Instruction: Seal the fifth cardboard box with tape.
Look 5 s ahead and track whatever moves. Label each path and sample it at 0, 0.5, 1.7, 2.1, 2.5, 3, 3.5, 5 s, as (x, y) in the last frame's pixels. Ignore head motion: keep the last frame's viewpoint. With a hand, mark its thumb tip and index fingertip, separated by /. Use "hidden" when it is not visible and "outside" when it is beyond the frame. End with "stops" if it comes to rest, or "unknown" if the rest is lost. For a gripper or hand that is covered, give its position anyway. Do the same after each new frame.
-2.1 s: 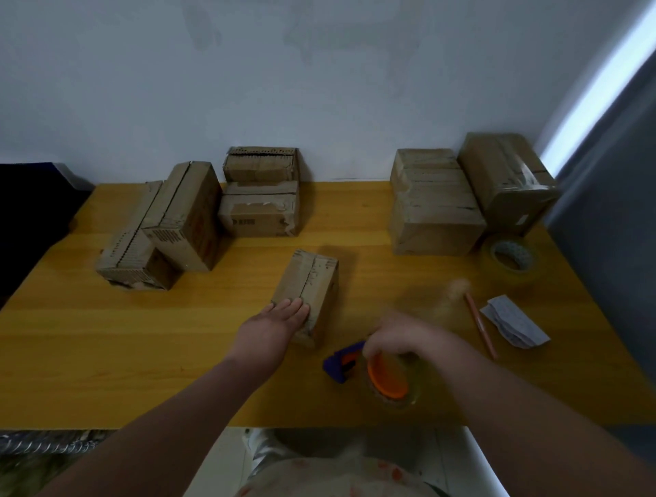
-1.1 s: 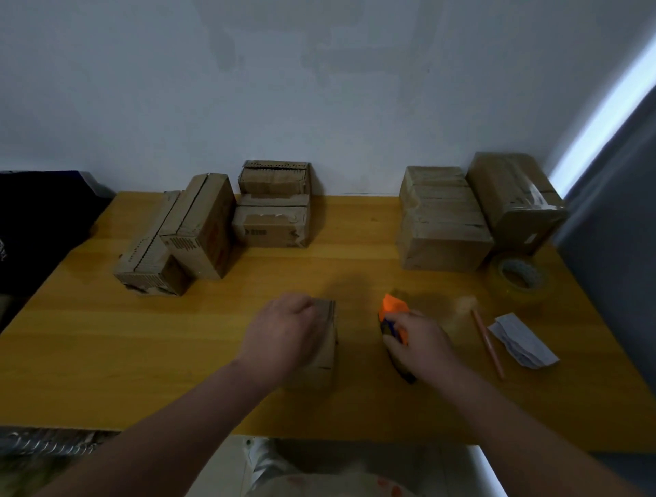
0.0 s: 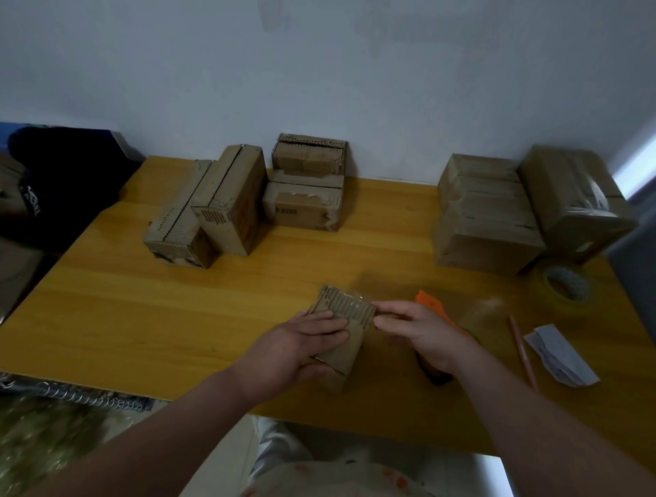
small cardboard box: (340, 330) (337, 329) (351, 336) (357, 334) (348, 334) (335, 340) (342, 340) (348, 298)
orange and blue tape dispenser: (439, 330) (439, 330) (439, 330) (439, 330) (439, 330) (439, 330) (439, 330) (427, 309)
left hand: (332, 366)/(347, 327) (332, 366)/(347, 325) (337, 323)/(330, 277) (337, 326)/(341, 281) (333, 324)/(340, 305) (334, 324)/(334, 317) (335, 320)/(329, 321) (296, 286)/(320, 253)
right hand: (370, 320)/(363, 305) (348, 319)/(355, 306) (352, 326)/(351, 301) (352, 321)/(359, 279) (354, 352)/(357, 279) (343, 386)/(327, 289) (361, 383)/(343, 298) (444, 311)/(440, 292)

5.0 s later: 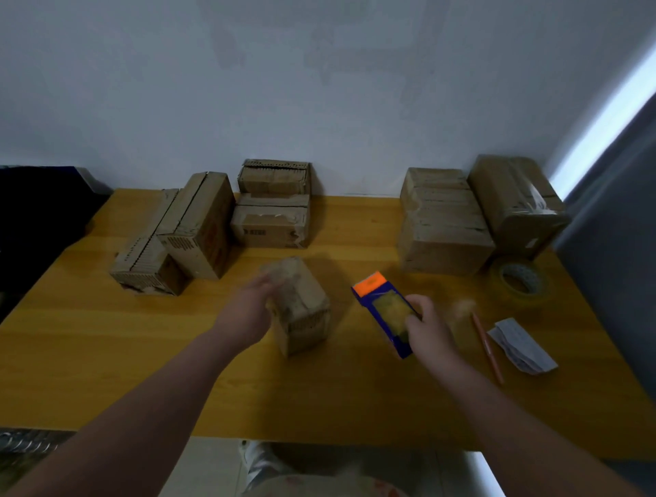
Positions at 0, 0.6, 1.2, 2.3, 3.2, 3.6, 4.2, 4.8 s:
small cardboard box: (298, 305) (304, 305) (294, 309) (294, 309) (294, 309) (292, 294) (307, 298) (297, 297)
orange and blue tape dispenser: (387, 313) (374, 302) (352, 310) (368, 344) (360, 350) (353, 349) (384, 342) (362, 350)
left hand: (263, 302)/(285, 268) (288, 333)/(311, 313) (296, 298)/(301, 301) (264, 305)/(257, 321) (262, 316)/(271, 299) (298, 358)/(307, 303) (299, 344)/(310, 300) (285, 337)/(310, 298)
right hand: (405, 313)/(401, 295) (384, 328)/(387, 281) (363, 340)/(361, 282) (386, 376)/(365, 312) (372, 380)/(358, 317) (368, 381)/(356, 320) (398, 373)/(374, 311) (374, 360)/(348, 321)

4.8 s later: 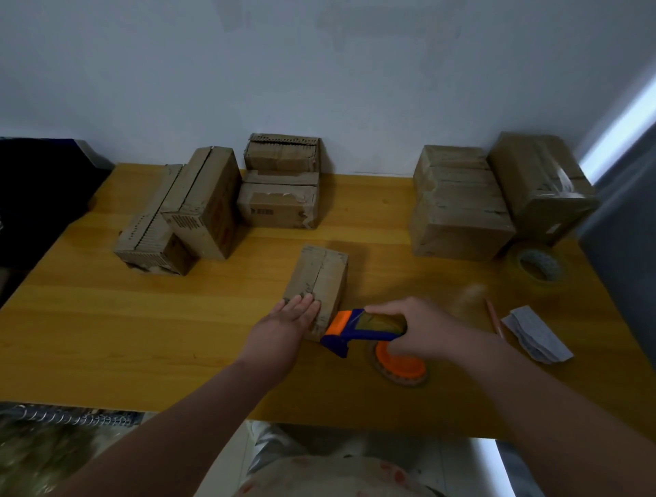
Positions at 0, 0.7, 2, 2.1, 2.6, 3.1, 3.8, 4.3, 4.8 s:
small cardboard box: (317, 288) (316, 305) (311, 350) (302, 349) (288, 333) (279, 323) (277, 337) (280, 340) (282, 329)
orange and blue tape dispenser: (375, 338) (397, 362) (418, 325) stops
left hand: (295, 321)/(320, 282) (299, 316)/(322, 281) (318, 339)/(324, 326) (317, 343)/(324, 328) (315, 343)/(324, 327) (317, 341)/(324, 328) (305, 315)/(304, 275) (309, 320)/(313, 302) (310, 321)/(314, 316)
right hand: (387, 348)/(359, 307) (389, 353)/(384, 336) (357, 345)/(341, 316) (351, 340)/(336, 312) (326, 311)/(337, 286) (337, 284)/(354, 315) (319, 316)/(321, 277) (321, 291)/(331, 268) (322, 277)/(321, 286)

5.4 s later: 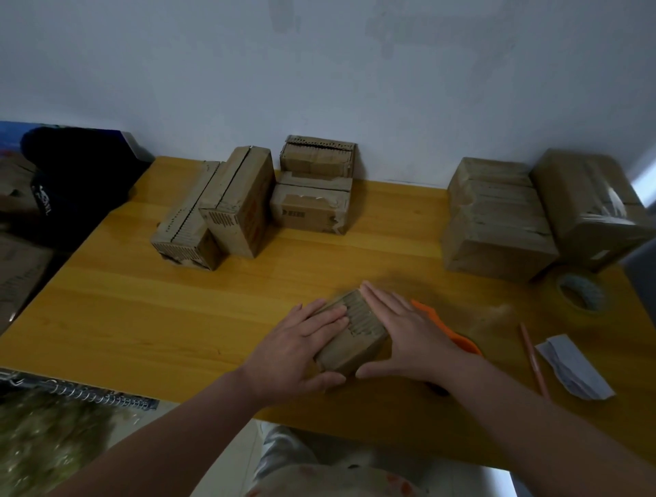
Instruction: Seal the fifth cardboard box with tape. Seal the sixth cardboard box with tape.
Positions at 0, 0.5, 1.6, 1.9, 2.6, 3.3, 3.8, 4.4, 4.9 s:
small cardboard box: (348, 333) (344, 341) (351, 337) (354, 296) (402, 181) (422, 179) stops
orange and blue tape dispenser: (447, 336) (447, 336) (447, 336) (447, 336) (447, 336) (447, 336) (447, 336) (426, 343) (435, 331)
cardboard box with torn patches: (311, 204) (311, 204) (311, 204) (311, 204) (314, 193) (315, 200) (323, 221) (341, 313) (342, 345)
left hand: (346, 373)/(346, 313) (345, 368)/(343, 315) (353, 364)/(337, 285) (342, 334)/(339, 254) (299, 209)/(297, 180) (308, 217)/(312, 175) (319, 238)/(324, 196) (329, 340)/(339, 284) (330, 372)/(338, 316)
right hand: (352, 372)/(360, 281) (342, 378)/(342, 282) (389, 350)/(383, 318) (373, 340)/(378, 246) (399, 198)/(403, 138) (424, 184)/(402, 149) (402, 206)/(401, 166) (420, 344)/(441, 319) (462, 332)/(459, 321)

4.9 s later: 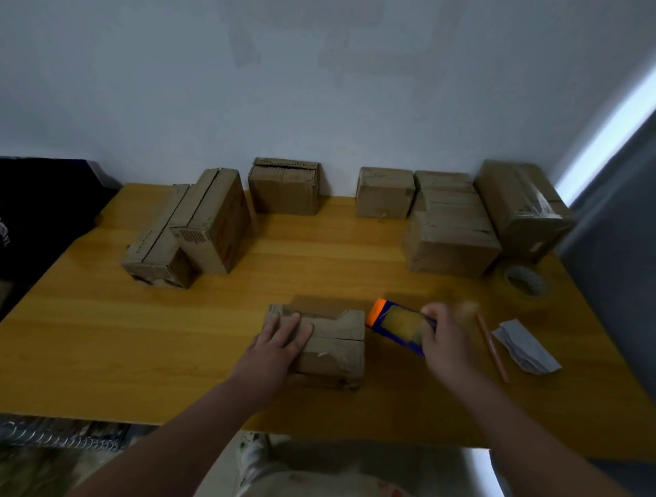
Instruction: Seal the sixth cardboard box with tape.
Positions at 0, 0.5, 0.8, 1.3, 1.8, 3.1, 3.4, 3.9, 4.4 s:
orange and blue tape dispenser: (402, 326) (400, 295) (350, 295) (348, 310) (342, 314) (343, 316) (341, 321) stops
left hand: (305, 371)/(310, 317) (291, 370)/(310, 322) (285, 369)/(305, 324) (288, 347)/(287, 324) (284, 316)/(289, 317) (241, 312)/(239, 325) (246, 320)/(244, 333) (249, 339)/(246, 337) (311, 352)/(276, 300)
right hand: (422, 320)/(419, 311) (420, 270)/(410, 261) (341, 299)/(361, 267) (359, 332)/(362, 288) (360, 333)/(344, 285) (348, 331)/(335, 285) (346, 334)/(329, 289) (347, 330)/(326, 287) (342, 330)/(327, 288)

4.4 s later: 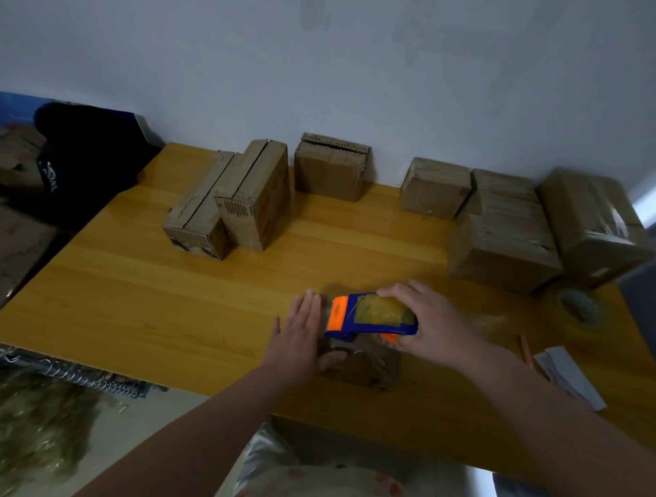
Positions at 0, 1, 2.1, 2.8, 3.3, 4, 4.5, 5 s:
orange and blue tape dispenser: (372, 318) (417, 342) (418, 346) (412, 347) (438, 369) (440, 350) (461, 324) (444, 315)
cardboard box with torn patches: (348, 350) (349, 340) (340, 321) (331, 313) (338, 319) (339, 309) (352, 296) (351, 302)
left hand: (346, 349)/(315, 289) (356, 349)/(341, 292) (344, 344)/(344, 283) (371, 377)/(372, 306) (373, 377)/(372, 310) (356, 359)/(378, 304) (369, 345)/(365, 290) (339, 336)/(366, 301)
right hand: (383, 333)/(373, 286) (426, 367)/(424, 317) (425, 376)/(424, 324) (420, 378)/(420, 323) (443, 393)/(440, 342) (447, 357)/(444, 327) (477, 311)/(456, 319) (456, 331)/(444, 317)

